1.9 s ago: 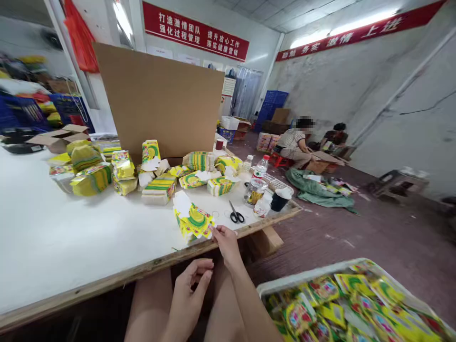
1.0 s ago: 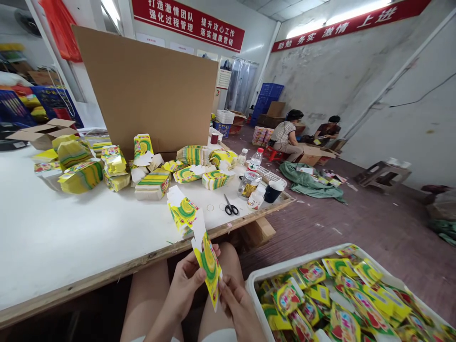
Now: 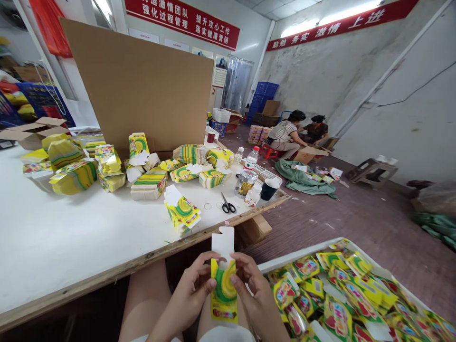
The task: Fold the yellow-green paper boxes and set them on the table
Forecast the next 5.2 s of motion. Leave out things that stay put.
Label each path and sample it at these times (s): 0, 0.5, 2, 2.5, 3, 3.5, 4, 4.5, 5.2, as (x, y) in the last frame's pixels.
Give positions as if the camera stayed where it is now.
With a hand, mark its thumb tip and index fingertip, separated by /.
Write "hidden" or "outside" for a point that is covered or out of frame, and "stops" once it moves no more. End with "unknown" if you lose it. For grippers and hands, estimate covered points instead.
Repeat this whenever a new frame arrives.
yellow-green paper box: (224, 285) (227, 293) (281, 286) hidden hidden hidden hidden hidden hidden
yellow-green paper box: (182, 209) (182, 209) (181, 210) (230, 247) (214, 277) (213, 273) (219, 275) (224, 296) (222, 288)
left hand: (220, 279)/(220, 257) (223, 283)/(225, 259) (197, 233)/(196, 216) (216, 291)/(229, 281) (214, 272)/(223, 258) (215, 262)/(221, 264) (219, 275)/(212, 249) (224, 292)/(216, 251) (222, 286)/(226, 259)
right hand: (232, 271)/(229, 256) (246, 269)/(235, 267) (267, 275)/(268, 267) (236, 258)/(233, 253) (224, 278)/(225, 275) (220, 278)/(217, 275) (230, 275)/(232, 255) (235, 269)/(233, 267) (226, 278)/(227, 261)

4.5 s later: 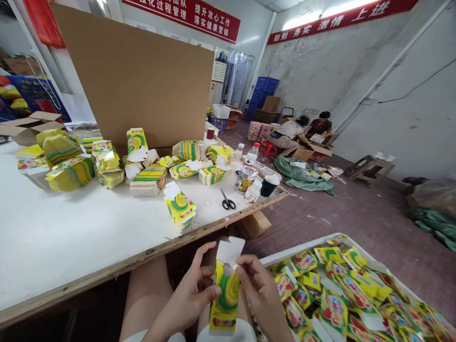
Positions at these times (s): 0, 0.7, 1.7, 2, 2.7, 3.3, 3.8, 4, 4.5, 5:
yellow-green paper box: (180, 205) (180, 205) (179, 203) (195, 216) (216, 269) (223, 262) (227, 292) (229, 294) (227, 286) (228, 284)
left hand: (225, 288)/(217, 247) (223, 281)/(227, 255) (187, 220)/(190, 213) (189, 241)/(199, 232) (211, 267)/(221, 251) (220, 265)/(208, 240) (225, 298)/(221, 268) (227, 298)/(218, 247) (226, 284)/(227, 254) (228, 285)/(227, 253)
right hand: (236, 265)/(234, 262) (227, 274)/(228, 257) (252, 267)/(250, 265) (240, 257)/(227, 257) (227, 272)/(223, 267) (227, 270)/(230, 261) (236, 278)/(229, 266) (238, 272)/(233, 277) (231, 272)/(231, 254) (230, 269)/(233, 253)

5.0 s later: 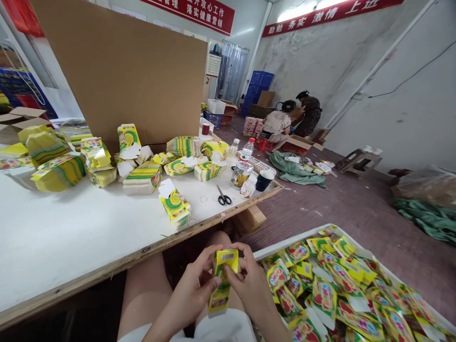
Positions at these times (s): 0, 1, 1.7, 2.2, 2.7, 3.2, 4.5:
yellow-green paper box: (175, 202) (174, 202) (173, 205) (177, 208) (225, 240) (213, 266) (224, 289)
left hand: (224, 279)/(223, 248) (180, 220)/(182, 216) (172, 220)/(176, 214) (179, 221)/(181, 212) (214, 280)/(229, 270) (211, 263)/(221, 249) (223, 289)/(219, 243)
right hand: (226, 264)/(229, 248) (239, 260)/(237, 261) (224, 261)/(221, 264) (221, 264)/(217, 267) (234, 257)/(231, 249) (226, 266)/(223, 261) (235, 267)/(229, 272)

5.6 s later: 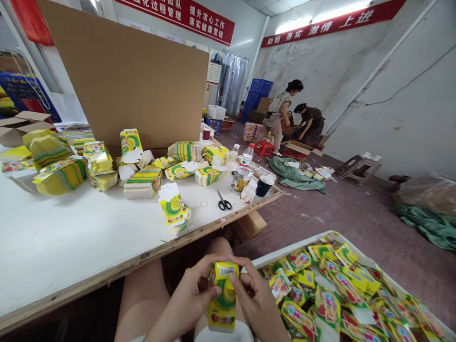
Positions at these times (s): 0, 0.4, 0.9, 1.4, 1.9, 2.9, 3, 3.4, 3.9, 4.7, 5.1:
yellow-green paper box: (224, 294) (240, 304) (282, 287) hidden hidden hidden hidden hidden hidden hidden hidden
yellow-green paper box: (173, 206) (173, 206) (173, 205) (229, 248) (222, 276) (231, 298) (231, 298) (228, 291) (225, 291) (281, 284) (297, 270)
yellow-green paper box: hidden hidden hidden (173, 206) (173, 206) (173, 206) (173, 206) (173, 206) (173, 206) (175, 205) (187, 212)
left hand: (225, 289)/(228, 261) (240, 287)/(248, 272) (183, 224)/(182, 211) (217, 287)/(236, 281) (219, 276)/(230, 257) (228, 295)/(230, 273) (227, 293)/(226, 259) (225, 281)/(231, 260) (225, 281)/(227, 253) (185, 225)/(183, 209) (182, 245)/(193, 231)
right hand: (229, 274)/(226, 258) (242, 275)/(240, 275) (268, 275)/(266, 268) (242, 260)/(231, 255) (229, 273)/(226, 268) (240, 272)/(233, 279) (240, 271)/(235, 280) (241, 276)/(232, 261) (230, 276)/(229, 255) (266, 268)/(264, 265) (241, 264)/(227, 263)

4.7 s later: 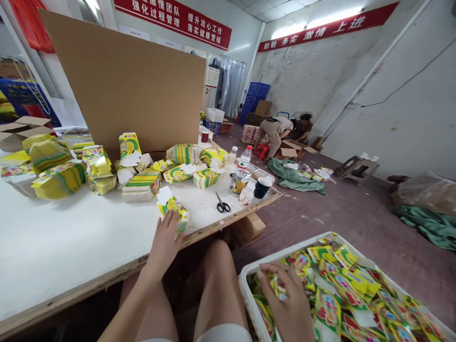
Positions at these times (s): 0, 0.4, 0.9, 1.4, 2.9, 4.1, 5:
yellow-green paper box: (278, 286) (293, 271) stops
yellow-green paper box: (172, 208) (184, 215) (213, 269) (212, 269) (223, 289) (243, 283) hidden
left hand: (183, 228)/(181, 211) (180, 248)/(191, 234) (206, 272)/(214, 246) (212, 262)/(220, 267) (220, 282)/(227, 262) (218, 270)/(225, 249) (170, 236)/(178, 224)
right hand: (263, 270)/(262, 267) (238, 266)/(225, 266) (226, 276)/(225, 269) (221, 279)/(218, 283) (231, 276)/(226, 260) (248, 267)/(248, 263) (233, 263)/(227, 268)

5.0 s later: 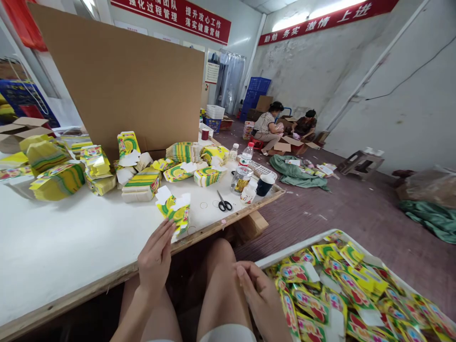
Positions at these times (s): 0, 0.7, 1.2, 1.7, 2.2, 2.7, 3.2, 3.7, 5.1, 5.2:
yellow-green paper box: (177, 216) (231, 260) (218, 271) (217, 268) (221, 266) (224, 269) (229, 281) (231, 283) (224, 291) (223, 288)
left hand: (171, 237)/(178, 225) (212, 282)/(209, 249) (220, 290)/(226, 262) (217, 271)/(222, 260) (222, 270)/(216, 255) (220, 272)/(207, 242) (226, 285)/(221, 252) (230, 288)/(226, 260) (219, 283)/(221, 256) (219, 284)/(220, 255)
right hand: (237, 265)/(230, 269) (238, 268)/(236, 258) (230, 275)/(227, 265) (224, 277)/(224, 280) (228, 275)/(230, 280) (233, 273)/(232, 250) (233, 275)/(233, 250) (235, 275)/(233, 247) (229, 276)/(230, 259) (229, 276)/(230, 259)

